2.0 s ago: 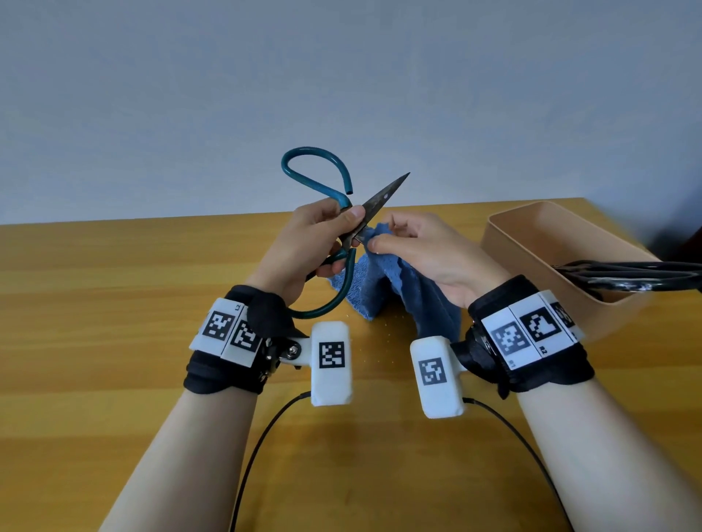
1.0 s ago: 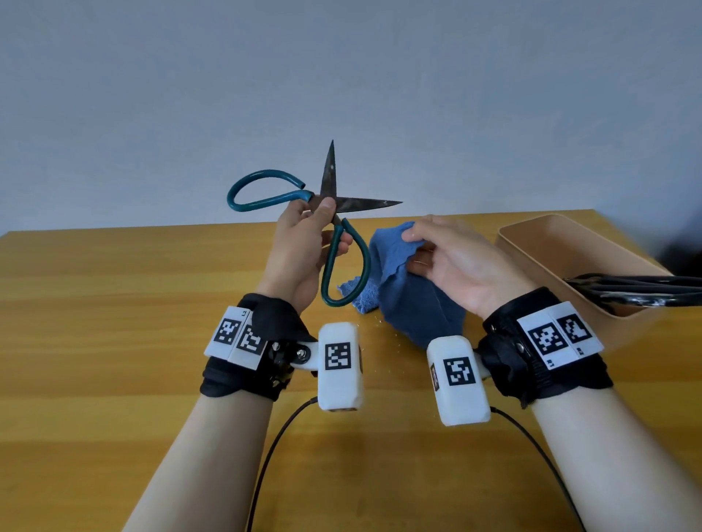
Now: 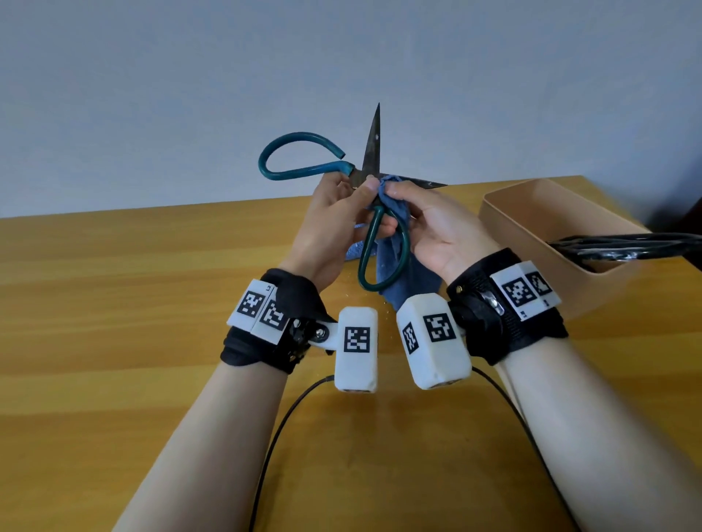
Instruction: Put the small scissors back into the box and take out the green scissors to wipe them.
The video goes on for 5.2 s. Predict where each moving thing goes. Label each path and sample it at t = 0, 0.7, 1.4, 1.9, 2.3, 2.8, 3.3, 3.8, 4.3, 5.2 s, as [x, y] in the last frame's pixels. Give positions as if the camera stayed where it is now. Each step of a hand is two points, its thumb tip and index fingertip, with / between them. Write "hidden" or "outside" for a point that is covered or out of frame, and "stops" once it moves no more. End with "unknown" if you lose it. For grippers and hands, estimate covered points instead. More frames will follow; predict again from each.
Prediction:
green-handled scissors: [365, 179] [367, 175] [370, 166] [366, 166] [363, 166] [358, 140] [364, 138] [362, 143] [336, 137] [343, 173]
blue cloth: [395, 248] [401, 250] [404, 247] [401, 243] [397, 243] [386, 222] [395, 218] [396, 227] [397, 223] [391, 243]
left hand: [374, 179]/[369, 183] [372, 178]/[377, 184] [368, 167]/[379, 167] [361, 166]/[371, 171] [360, 163]/[370, 170] [355, 139]/[363, 144] [362, 135]/[369, 143] [359, 139]/[367, 148] [331, 130]/[338, 140] [343, 162]/[352, 169]
right hand: [382, 189]/[379, 192] [378, 194]/[374, 195] [379, 187]/[377, 182] [379, 186]/[384, 181] [374, 187]/[373, 184] [374, 159]/[367, 162] [381, 161]/[376, 161] [386, 158]/[386, 156] [404, 147]/[426, 147] [353, 189]/[375, 175]

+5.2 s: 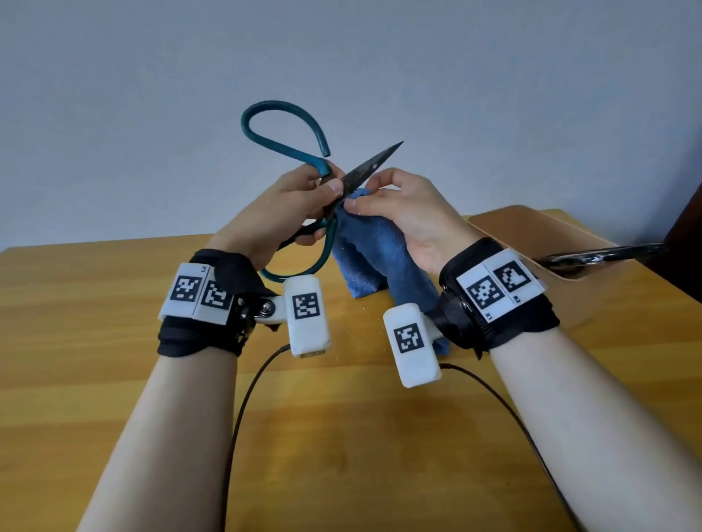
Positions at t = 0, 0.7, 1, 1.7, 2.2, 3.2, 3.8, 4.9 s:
green-handled scissors: [338, 191] [316, 192] [285, 187] [330, 235] [327, 237] [330, 240] [308, 240] [305, 225]
blue cloth: [382, 255] [378, 262] [394, 257] [396, 261] [389, 275] [394, 281] [403, 282] [403, 290]
left hand: [338, 181]/[346, 188] [317, 183]/[325, 188] [285, 177]/[293, 184] [339, 232]/[326, 240] [334, 231]/[313, 238] [335, 235]/[315, 241] [310, 230]/[299, 237] [306, 211]/[304, 225]
right hand: [346, 206]/[366, 193] [349, 223]/[367, 205] [384, 209]/[400, 196] [362, 205]/[371, 197] [335, 232]/[337, 227] [341, 238]/[345, 237] [376, 230]/[374, 230] [396, 262]/[382, 251]

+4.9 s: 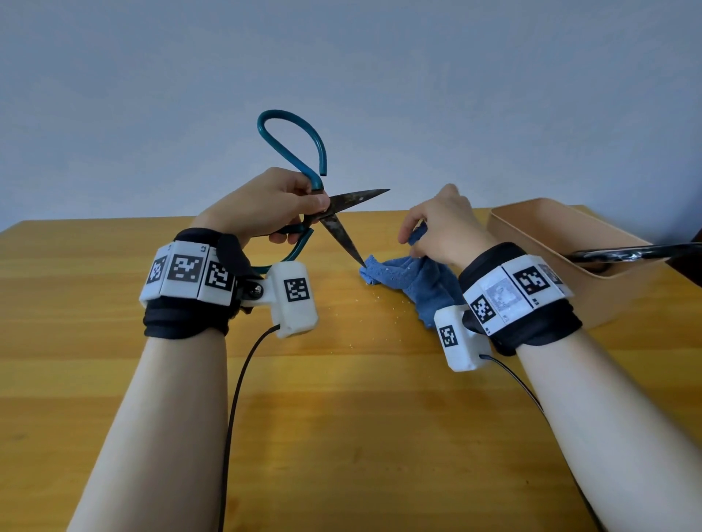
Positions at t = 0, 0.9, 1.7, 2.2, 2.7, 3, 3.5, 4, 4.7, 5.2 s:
green-handled scissors: [324, 208] [333, 208] [359, 198] [355, 198] [353, 196] [352, 196] [350, 177] [374, 188] [367, 182] [364, 165]
blue cloth: [420, 281] [418, 262] [381, 252] [381, 244] [381, 241] [390, 234] [393, 224] [382, 228] [392, 189] [400, 157]
left hand: [326, 194]/[322, 209] [336, 197]/[331, 212] [362, 185]/[357, 198] [355, 187]/[347, 199] [351, 186]/[344, 199] [350, 187]/[346, 197] [338, 178]/[357, 169] [348, 200]/[364, 177] [345, 176]/[332, 199] [370, 168]/[364, 170]
right hand: [415, 251]/[400, 239] [417, 214]/[410, 203] [374, 195]/[384, 184] [382, 186]/[398, 175] [390, 181]/[407, 169] [413, 177]/[431, 170] [403, 161]/[397, 172] [386, 175]/[383, 177] [396, 176]/[398, 172] [391, 170]/[397, 160]

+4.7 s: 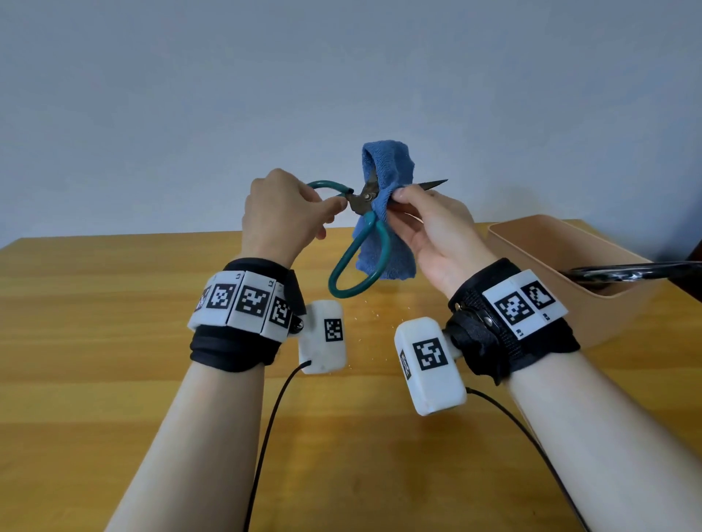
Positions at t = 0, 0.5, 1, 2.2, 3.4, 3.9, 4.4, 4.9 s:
green-handled scissors: [365, 201] [361, 184] [350, 178] [346, 187] [367, 197] [358, 193] [364, 193] [356, 193]
blue cloth: [389, 208] [398, 177] [396, 187] [389, 239] [394, 254] [385, 247] [389, 251] [393, 243]
left hand: [343, 195]/[330, 218] [367, 188]/[361, 189] [354, 179]/[348, 174] [348, 193]/[349, 190] [367, 206]/[364, 203] [359, 201]/[358, 196] [365, 203]/[362, 199] [360, 202]/[355, 198]
right hand: [394, 195]/[396, 192] [388, 189]/[395, 180] [412, 178]/[422, 177] [405, 188]/[398, 163] [397, 198]/[405, 179] [391, 181]/[398, 165] [389, 188]/[399, 172] [413, 181]/[421, 159]

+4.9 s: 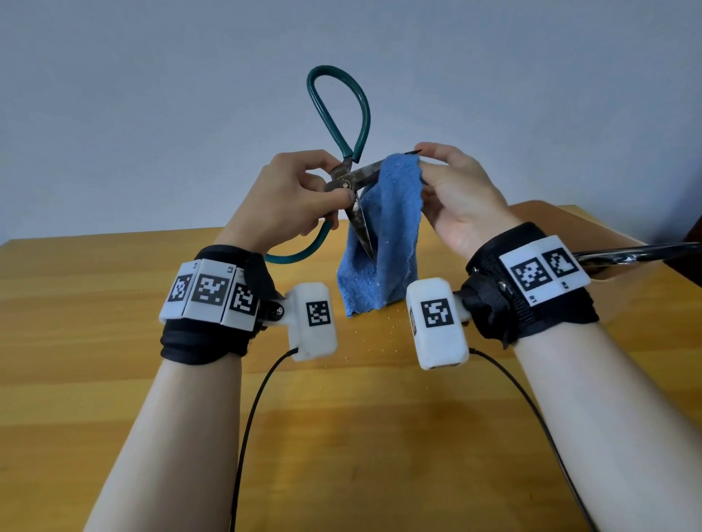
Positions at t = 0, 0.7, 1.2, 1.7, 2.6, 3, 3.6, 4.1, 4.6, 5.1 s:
green-handled scissors: [347, 183] [343, 190] [340, 203] [342, 213] [325, 212] [343, 212] [317, 198] [339, 195] [337, 199] [320, 200]
blue cloth: [386, 234] [400, 230] [394, 249] [394, 265] [406, 240] [392, 264] [399, 256] [371, 250] [371, 247] [394, 240]
left hand: [351, 192]/[346, 189] [344, 202]/[343, 196] [342, 212]/[343, 205] [344, 225]/[345, 220] [328, 220]/[330, 213] [344, 224]/[347, 220] [317, 207]/[317, 204] [334, 209]/[331, 207] [335, 214]/[331, 212] [324, 207]/[322, 205]
right hand: [404, 169]/[412, 147] [434, 165]/[446, 149] [383, 191]/[385, 177] [358, 205]/[363, 215] [401, 163]/[412, 159] [352, 211]/[366, 206] [414, 176]/[424, 183] [385, 179]/[366, 182] [396, 180]/[390, 178] [435, 179]/[428, 176]

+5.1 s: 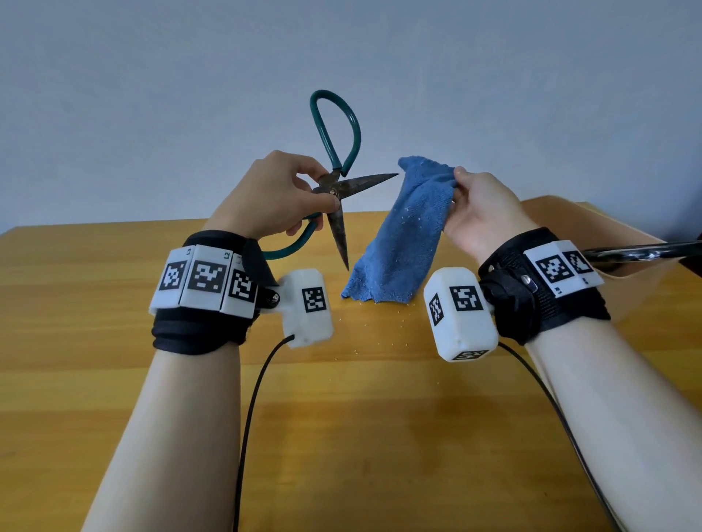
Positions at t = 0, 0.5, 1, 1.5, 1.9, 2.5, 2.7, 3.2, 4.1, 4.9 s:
green-handled scissors: [332, 190] [348, 179] [347, 172] [352, 186] [360, 178] [358, 171] [363, 163] [362, 169] [358, 156] [360, 156]
blue cloth: [405, 233] [387, 240] [380, 247] [384, 254] [387, 250] [382, 246] [384, 246] [383, 247] [383, 247] [387, 243]
left hand: [337, 197]/[334, 195] [349, 185]/[341, 185] [349, 180]/[342, 181] [357, 190]/[344, 193] [363, 181]/[360, 184] [361, 172]/[359, 173] [363, 171]/[364, 166] [363, 172]/[362, 169] [360, 164]/[359, 162] [362, 163]/[360, 162]
right hand: [449, 171]/[442, 168] [407, 175]/[410, 181] [368, 187]/[356, 198] [365, 213]/[359, 207] [365, 200]/[387, 210] [372, 190]/[359, 194] [368, 190]/[363, 202] [368, 200]/[363, 199] [368, 205]/[360, 190] [370, 215]/[368, 192]

